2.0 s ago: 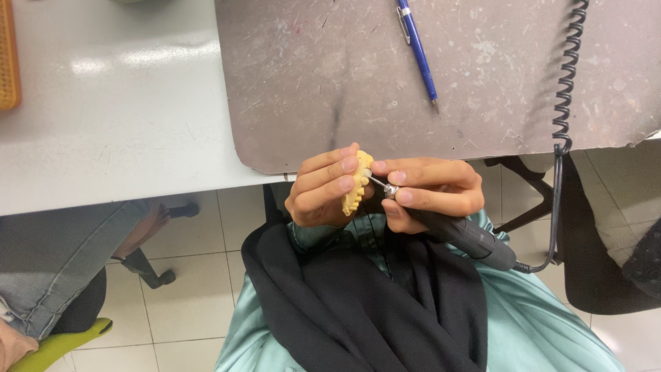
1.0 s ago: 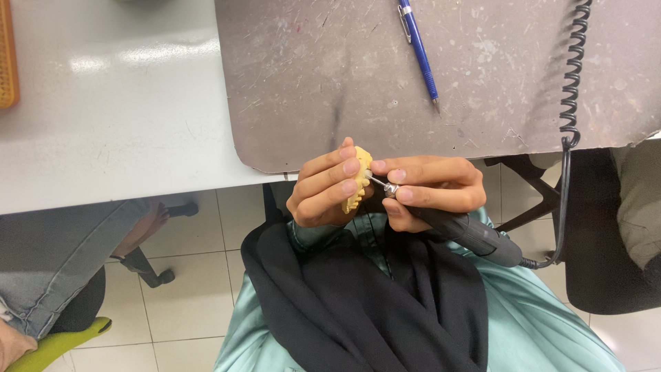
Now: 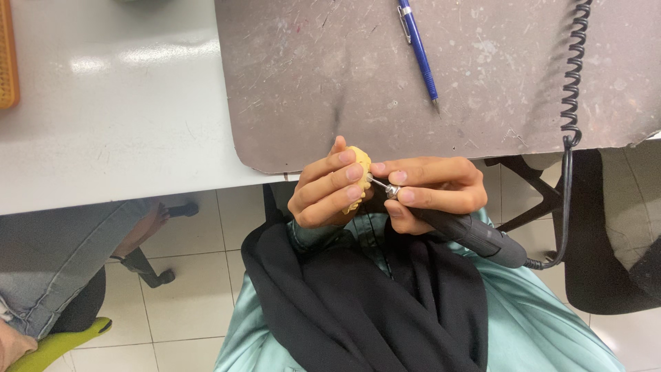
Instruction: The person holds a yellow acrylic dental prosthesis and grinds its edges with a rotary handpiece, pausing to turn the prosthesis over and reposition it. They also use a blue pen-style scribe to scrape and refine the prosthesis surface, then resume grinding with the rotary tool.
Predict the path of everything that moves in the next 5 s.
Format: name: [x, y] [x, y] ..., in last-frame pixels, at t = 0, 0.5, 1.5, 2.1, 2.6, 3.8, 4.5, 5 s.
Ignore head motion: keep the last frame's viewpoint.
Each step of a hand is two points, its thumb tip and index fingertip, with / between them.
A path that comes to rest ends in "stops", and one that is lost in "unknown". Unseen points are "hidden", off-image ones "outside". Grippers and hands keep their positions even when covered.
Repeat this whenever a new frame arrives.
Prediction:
yellow dental arch model: [360, 179] [361, 178] [359, 177] [369, 180] [351, 180] [368, 173] [350, 154] [348, 168]
black corded rotary handpiece: [461, 228] [460, 229] [458, 229] [475, 229] [477, 226] [467, 187] [581, 62] [507, 46]
small white tooth crown: [369, 177] [369, 175] [369, 176] [375, 186] [352, 185] [375, 177] [350, 153] [349, 168]
left hand: [372, 177]/[352, 184] [373, 174]/[353, 183] [380, 181]/[355, 161] [380, 188]/[358, 190] [355, 187]/[336, 175] [382, 177]/[355, 170] [343, 152]/[343, 124] [341, 153]/[368, 131]
right hand: [389, 196]/[403, 190] [390, 194]/[408, 190] [393, 202]/[411, 196] [404, 203]/[426, 193] [417, 210]/[439, 197] [384, 192]/[417, 153] [545, 80]/[528, 80] [494, 61]/[545, 8]

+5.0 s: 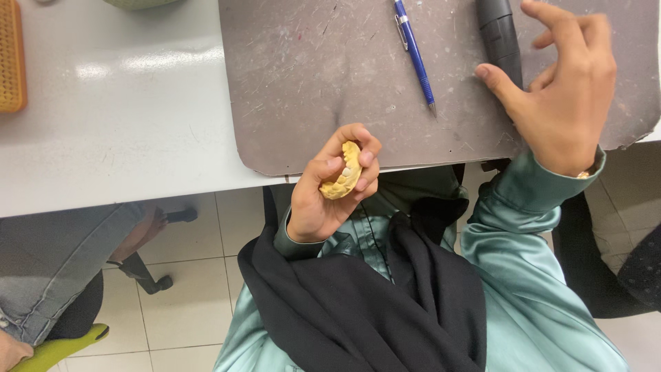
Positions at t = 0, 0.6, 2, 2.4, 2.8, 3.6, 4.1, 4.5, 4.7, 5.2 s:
yellow dental arch model: [346, 173] [357, 178] [365, 154] [365, 154] [365, 153] [365, 152] [365, 152] [365, 152] [365, 152] [364, 160]
blue pen-style scribe: [415, 53] [471, 48] [444, 192] [444, 191] [441, 192] [443, 193] [444, 192] [443, 193] [443, 192] [460, 187]
small white tooth crown: [347, 173] [351, 190] [366, 162] stops
left hand: [340, 158]/[365, 137] [354, 173]/[377, 156] [364, 146]/[390, 121] [362, 147]/[388, 120] [362, 145]/[386, 119] [361, 145]/[385, 118] [362, 144]/[384, 122] [361, 145]/[386, 116] [361, 145]/[383, 116] [362, 141]/[407, 128]
right hand: [486, 71]/[534, 21] [462, 72]/[489, 37] [406, 181]/[443, 172] [407, 181]/[442, 170] [404, 182]/[438, 173] [408, 182]/[442, 175] [408, 181]/[443, 174] [408, 182]/[440, 175] [408, 182]/[441, 173] [441, 196]/[463, 168]

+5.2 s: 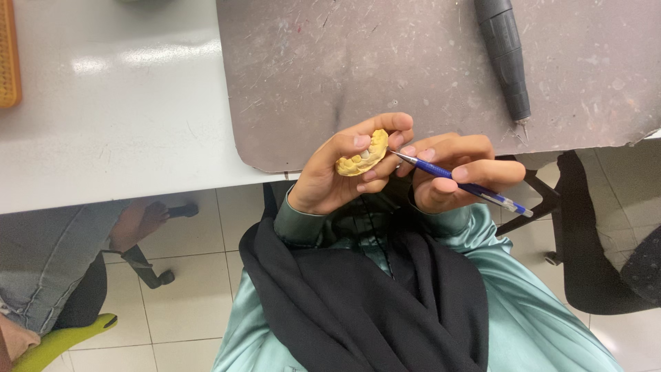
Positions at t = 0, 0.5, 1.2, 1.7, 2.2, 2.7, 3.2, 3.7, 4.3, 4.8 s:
yellow dental arch model: [365, 156] [367, 150] [368, 151] [368, 151] [368, 152] [368, 152] [354, 148] [355, 148] [375, 146] [375, 150]
blue pen-style scribe: [463, 184] [451, 190] [450, 191] [450, 191] [452, 190] [450, 190] [530, 134] [367, 105] stops
small white tooth crown: [366, 155] [367, 155] [367, 157] [367, 157] [367, 159] [367, 158] [353, 161] [371, 156] [387, 149] [389, 148]
left hand: [363, 136]/[409, 123] [361, 141]/[391, 108] [361, 141]/[392, 110] [361, 141]/[392, 110] [361, 144]/[391, 110] [361, 143]/[390, 112] [338, 148]/[354, 90] [362, 163]/[345, 144] [389, 179]/[372, 177] [387, 182]/[369, 164]
right hand: [443, 193]/[465, 164] [417, 181]/[445, 166] [416, 183]/[444, 168] [415, 182]/[444, 167] [419, 185]/[445, 166] [418, 186]/[447, 169] [479, 157]/[482, 127] [394, 136]/[422, 87] [386, 138]/[400, 139] [386, 141]/[399, 144]

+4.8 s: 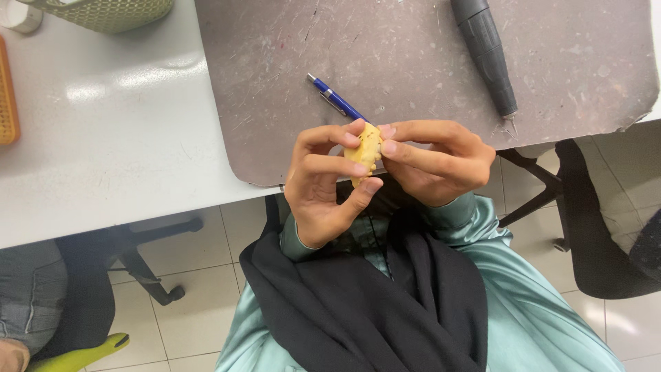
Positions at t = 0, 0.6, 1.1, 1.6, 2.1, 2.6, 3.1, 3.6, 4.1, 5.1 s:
yellow dental arch model: [365, 152] [361, 159] [340, 143] [316, 108] stops
black corded rotary handpiece: [485, 51] [485, 51] [485, 51] [485, 51] [485, 51] [484, 39] [497, 111] [476, 151] [461, 191] [480, 181]
small white tooth crown: [379, 149] [373, 152] [385, 160] [389, 154] [380, 168] [376, 170] [379, 161] [379, 164] [371, 157] [378, 155]
left hand: [380, 182]/[360, 166] [381, 199]/[356, 159] [371, 176]/[331, 145] [335, 146]/[305, 126] [383, 172]/[374, 154] [378, 174]/[368, 157] [377, 167]/[370, 151] [374, 171]/[367, 160] [368, 165]/[358, 157] [370, 151]/[379, 155]
right hand: [376, 141]/[388, 145] [376, 146]/[382, 142] [385, 153]/[398, 150] [388, 147]/[401, 148] [384, 166]/[396, 159] [465, 62]/[501, 28] [457, 169]/[452, 121] [438, 174]/[428, 138] [401, 202]/[419, 177] [409, 178]/[423, 157]

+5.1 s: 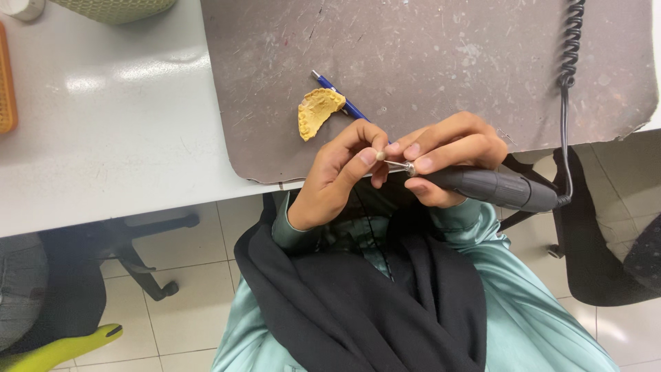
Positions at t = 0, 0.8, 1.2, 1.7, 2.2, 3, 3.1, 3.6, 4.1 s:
left hand: [373, 152]/[381, 156] [372, 159]/[367, 159] stops

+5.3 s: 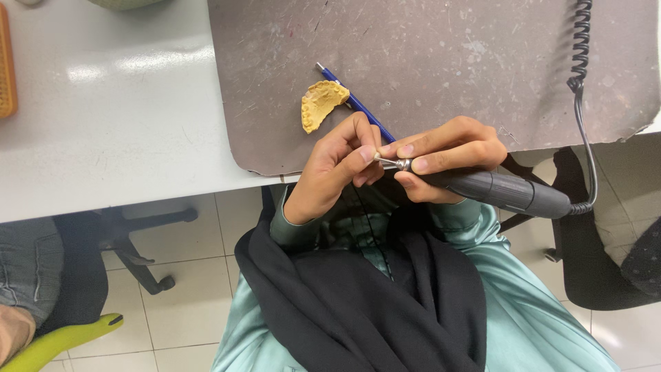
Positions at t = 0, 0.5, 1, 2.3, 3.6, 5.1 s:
left hand: [370, 149]/[366, 156] [370, 148]/[369, 155] [370, 146]/[369, 155] [369, 144]/[366, 153] [369, 143]/[362, 152] [373, 146]/[372, 143]

